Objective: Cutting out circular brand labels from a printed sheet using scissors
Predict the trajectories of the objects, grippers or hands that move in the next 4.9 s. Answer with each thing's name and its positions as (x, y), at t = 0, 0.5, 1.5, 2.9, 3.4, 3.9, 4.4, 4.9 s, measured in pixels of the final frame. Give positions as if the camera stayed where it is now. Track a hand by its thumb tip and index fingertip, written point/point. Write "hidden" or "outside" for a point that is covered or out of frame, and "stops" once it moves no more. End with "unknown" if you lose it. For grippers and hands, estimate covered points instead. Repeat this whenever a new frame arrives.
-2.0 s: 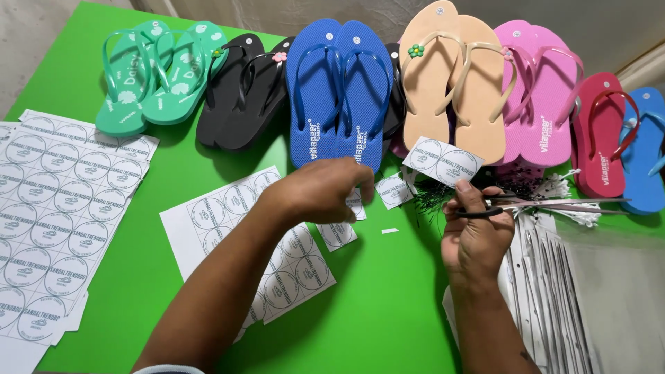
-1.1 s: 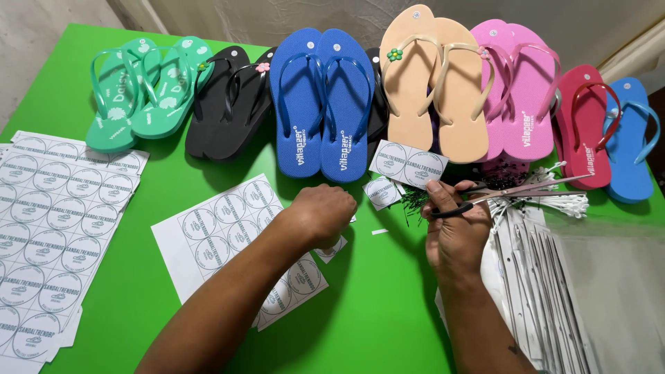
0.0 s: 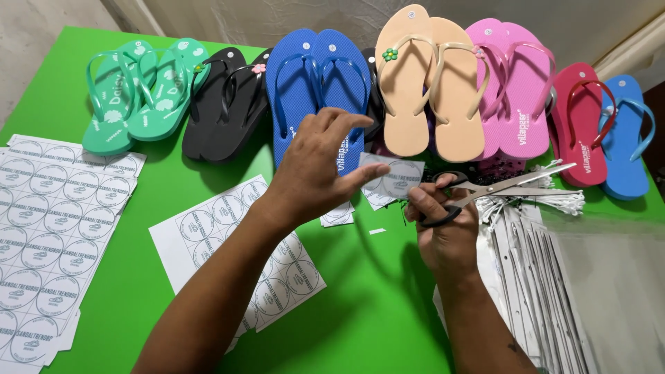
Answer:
black-handled scissors: (482, 191) (474, 194) (470, 194) (362, 227) (345, 244) stops
printed paper label strip: (392, 176) (369, 183) (375, 176) (293, 162) (320, 180) stops
left hand: (381, 171)/(369, 130) (359, 192)/(357, 184) (359, 142)/(331, 112) (281, 170)/(284, 174) (309, 185)/(313, 182) stops
right hand: (415, 190)/(438, 184) (408, 195)/(429, 187) (409, 189)/(432, 186) (361, 250)/(343, 273) (338, 270)/(344, 289) (335, 267)/(345, 288) stops

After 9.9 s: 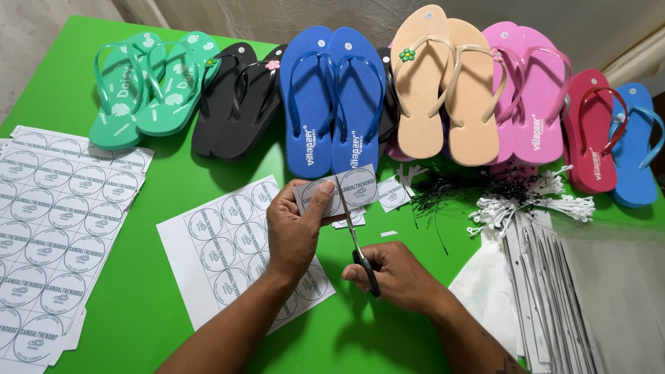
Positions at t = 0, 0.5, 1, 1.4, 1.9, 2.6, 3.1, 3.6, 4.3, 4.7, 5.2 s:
black-handled scissors: (354, 241) (355, 241) (354, 241) (347, 248) (430, 195) (453, 200) (435, 207) (436, 210) (437, 202) (369, 229) (362, 241)
printed paper label strip: (336, 192) (337, 194) (336, 195) (295, 192) (321, 207) (340, 202) (365, 225) (368, 209) (355, 207) (323, 180) (326, 184)
square paper label with round logo: hidden hidden hidden (335, 175) (348, 209) stops
left hand: (330, 188)/(328, 195) (332, 189)/(330, 197) (331, 191)/(326, 199) (313, 180)/(293, 174) (338, 202)/(325, 195) (356, 211)/(338, 186) (376, 242)/(365, 190) (341, 190)/(348, 190) (364, 211)/(356, 216) (333, 182)/(333, 179) (335, 188)/(338, 179)
right hand: (341, 273)/(368, 287) (341, 271)/(365, 287) (340, 272)/(365, 288) (336, 283)/(377, 290) (400, 200)/(392, 231) (412, 194)/(398, 204) (376, 218)/(398, 203) (375, 221)/(398, 206) (382, 213)/(392, 206) (361, 241)/(356, 267) (353, 265)/(362, 285)

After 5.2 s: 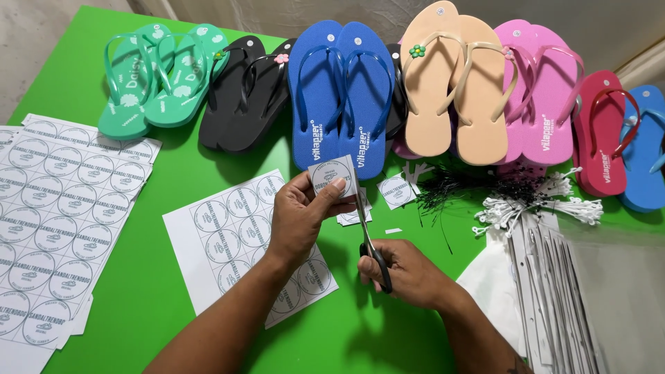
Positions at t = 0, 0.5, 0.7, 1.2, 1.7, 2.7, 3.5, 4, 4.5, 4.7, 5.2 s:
left hand: (342, 183)/(345, 174) (343, 184)/(346, 178) (344, 186)/(347, 179) (343, 185)/(346, 179) (342, 184)/(345, 177) (340, 183)/(343, 177) (333, 178)/(336, 183) (338, 181)/(339, 186) (336, 180)/(339, 186) (333, 179)/(337, 181) (336, 180)/(336, 186)

